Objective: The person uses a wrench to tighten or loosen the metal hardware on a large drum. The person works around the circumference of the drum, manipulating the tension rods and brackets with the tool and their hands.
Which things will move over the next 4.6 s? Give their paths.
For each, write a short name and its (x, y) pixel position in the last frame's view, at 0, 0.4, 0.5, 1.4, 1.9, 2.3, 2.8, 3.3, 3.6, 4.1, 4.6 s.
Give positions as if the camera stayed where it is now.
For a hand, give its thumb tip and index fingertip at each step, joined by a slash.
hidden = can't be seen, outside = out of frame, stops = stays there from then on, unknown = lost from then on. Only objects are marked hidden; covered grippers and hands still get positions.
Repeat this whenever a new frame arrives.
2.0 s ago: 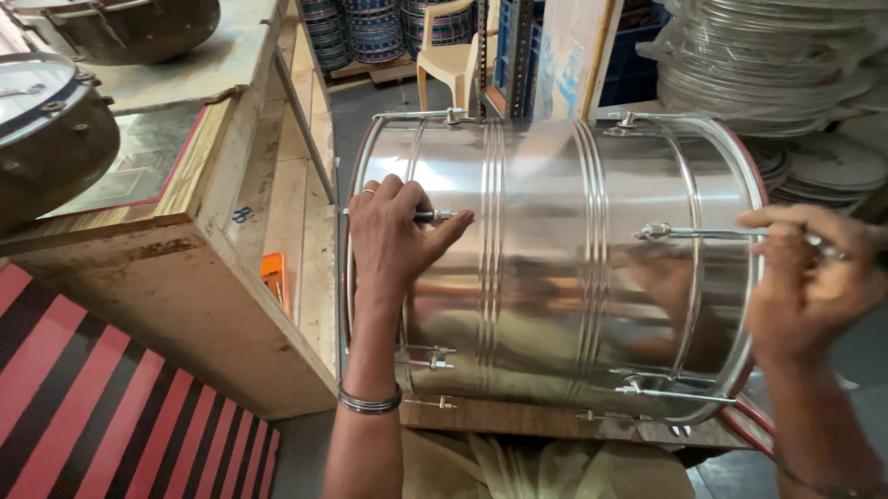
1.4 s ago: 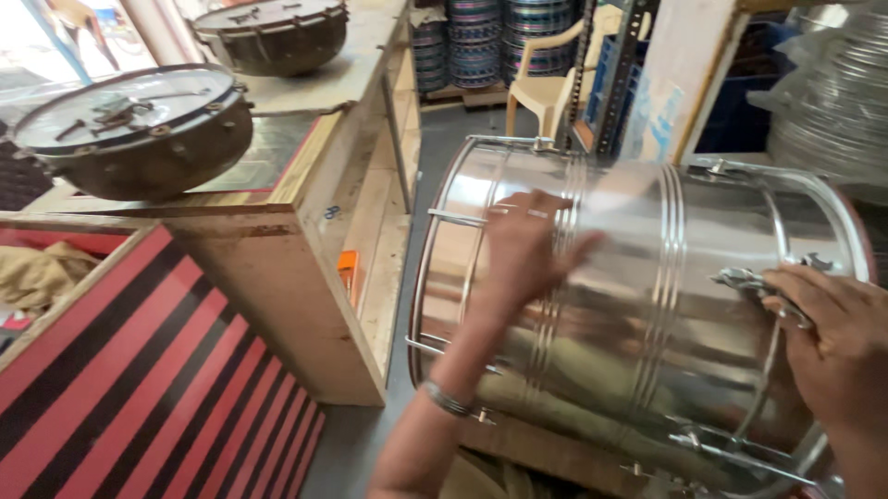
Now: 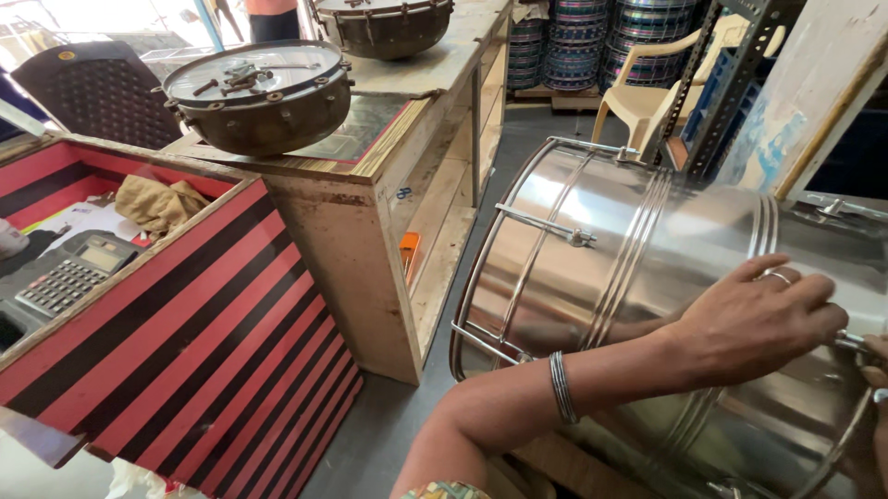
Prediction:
silver open-ended wrench: hidden hidden hidden outside (851, 264) (828, 269) outside (841, 285) (852, 331) (846, 296) (877, 286)
left hand: (817, 327)/(821, 317) (810, 318)/(807, 285) (778, 280)/(765, 238) (610, 230)/(577, 226) (607, 230)/(572, 228) stops
right hand: (882, 375)/(863, 354) (839, 338)/(823, 322) (815, 322)/(799, 305) outside (862, 223)/(879, 202) (835, 224)/(846, 205) outside (874, 252)/(884, 236) (857, 348)/outside (866, 275)/(883, 252) outside

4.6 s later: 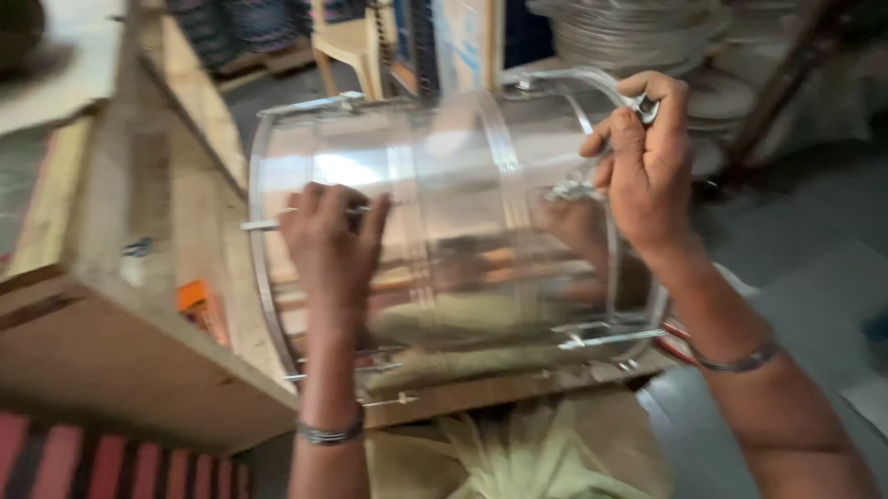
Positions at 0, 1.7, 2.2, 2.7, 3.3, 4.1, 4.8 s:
silver open-ended wrench: (608, 152) hidden hidden (635, 274) (642, 271) (640, 274) (634, 237)
left hand: (392, 201)/(364, 214) (401, 213)/(386, 208) (394, 219)/(382, 207) (394, 221)/(381, 206) (394, 222)/(380, 207) (392, 221)/(379, 207) (375, 229)/(368, 219)

